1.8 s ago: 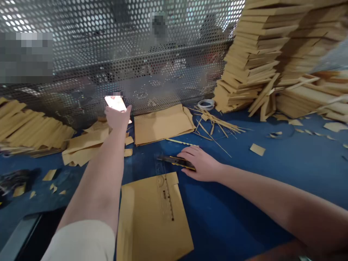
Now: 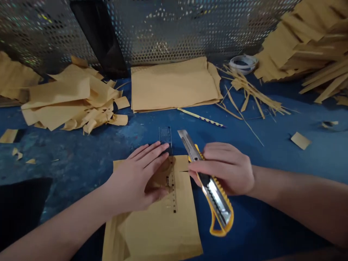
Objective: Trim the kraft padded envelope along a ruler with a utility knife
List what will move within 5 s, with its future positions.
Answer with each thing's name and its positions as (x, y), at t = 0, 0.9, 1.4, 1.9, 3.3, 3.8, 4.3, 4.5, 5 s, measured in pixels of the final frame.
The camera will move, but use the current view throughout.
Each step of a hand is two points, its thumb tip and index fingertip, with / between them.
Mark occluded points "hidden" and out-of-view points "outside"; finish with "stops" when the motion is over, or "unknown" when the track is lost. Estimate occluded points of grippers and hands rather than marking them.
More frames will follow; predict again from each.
yellow utility knife: (209, 184) (207, 195) (207, 195) (205, 195) (193, 202) (188, 204) (185, 209) (185, 209) (188, 213)
left hand: (166, 189)/(169, 155) (168, 194)/(171, 159) (167, 197)/(170, 160) (168, 197)/(170, 160) (169, 197)/(170, 162) (169, 194)/(170, 162) stops
right hand: (192, 173)/(186, 172) (192, 184)/(194, 187) (192, 184)/(194, 187) (190, 184)/(191, 185) (182, 190)/(180, 190) (182, 195)/(177, 192) (179, 201)/(174, 196) (179, 205)/(174, 200) (190, 215)/(180, 218)

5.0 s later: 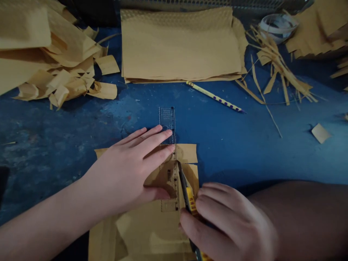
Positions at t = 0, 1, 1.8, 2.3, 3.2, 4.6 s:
yellow utility knife: (193, 214) (194, 216) (195, 215) (212, 203) (214, 147) (227, 152)
clear plastic ruler: (169, 159) (169, 159) (168, 158) (167, 158) (164, 162) (163, 165)
small kraft paper corner offcut: hidden hidden hidden hidden (187, 153) (173, 137)
left hand: (169, 188)/(172, 147) (168, 188)/(172, 147) (167, 187)/(173, 147) (166, 190)/(172, 149) (171, 196)/(173, 165) (153, 174)/(163, 133)
right hand: (197, 219)/(182, 218) (193, 221)/(182, 222) (192, 217)/(185, 223) (204, 200)/(196, 207) (196, 146)/(194, 127) (200, 158)/(206, 135)

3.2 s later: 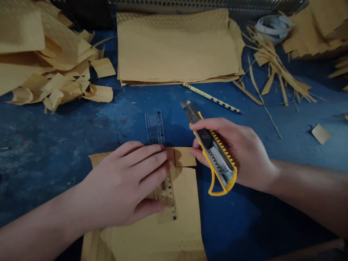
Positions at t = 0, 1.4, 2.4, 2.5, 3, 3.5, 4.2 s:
yellow utility knife: (212, 150) (225, 156) (205, 176) (205, 175) (215, 141) (207, 150) (217, 138)
clear plastic ruler: (161, 166) (160, 169) (160, 169) (160, 169) (160, 169) (160, 169) (166, 178)
kraft padded envelope: (144, 212) (144, 212) (143, 219) (143, 219) (144, 171) (145, 168) (151, 148)
small kraft paper corner offcut: (185, 157) (169, 140) (25, 97) stops
left hand: (168, 201)/(170, 169) (149, 180)/(158, 137) (120, 159)/(126, 157) (118, 158)/(125, 156) (109, 120)/(118, 120) (148, 160)/(151, 127) (170, 218)/(177, 201)
right hand: (194, 149)/(191, 130) (198, 162)/(202, 139) (190, 184)/(184, 165) (191, 177)/(183, 164) (198, 142)/(199, 124) (193, 152)/(191, 141) (199, 145)/(209, 123)

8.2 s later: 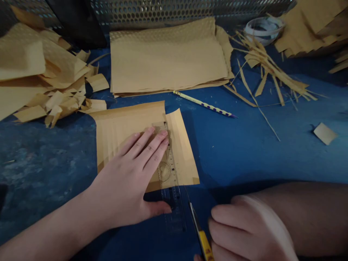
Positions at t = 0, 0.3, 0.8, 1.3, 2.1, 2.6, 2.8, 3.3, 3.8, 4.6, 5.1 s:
yellow utility knife: (206, 244) (205, 244) (204, 242) (203, 236) (205, 217) (203, 217) (203, 217) (201, 215) (200, 215) (198, 210) (193, 218)
right hand: (193, 237)/outside (194, 236)/outside (194, 231)/(216, 260) (195, 228)/(211, 253) (190, 215)/(201, 230) (196, 216)/(202, 232) (193, 213)/(199, 231) (192, 216)/(197, 233) (198, 218)/(204, 235) (195, 200)/(198, 228) (187, 223)/(183, 223)

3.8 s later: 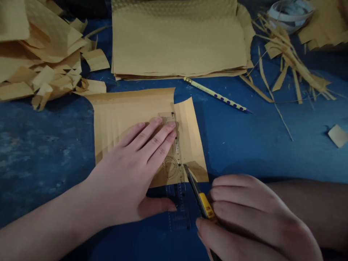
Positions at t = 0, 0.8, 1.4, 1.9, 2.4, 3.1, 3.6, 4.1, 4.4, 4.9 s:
yellow utility knife: (209, 215) (208, 210) (201, 218) (206, 198) (210, 179) (221, 183) (220, 191) (219, 199) (223, 199) (238, 210)
clear plastic ruler: (174, 170) (174, 171) (174, 171) (174, 172) (163, 178) (156, 171) (148, 182) (156, 187) (158, 193) (162, 216)
right hand: (209, 218)/(212, 235) (205, 199)/(207, 229) (196, 223)/(190, 222) unknown

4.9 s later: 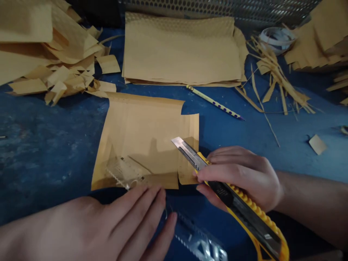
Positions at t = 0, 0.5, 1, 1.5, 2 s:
yellow utility knife: (231, 199) (271, 151) (263, 158) (216, 171) (219, 170)
clear plastic ruler: (162, 210) (160, 192) (157, 174) (153, 175) (155, 176)
right hand: (200, 182)/(200, 183) (223, 141)/(234, 128) (218, 161)/(224, 144) (201, 171)/(202, 172) (204, 176)/(199, 172)

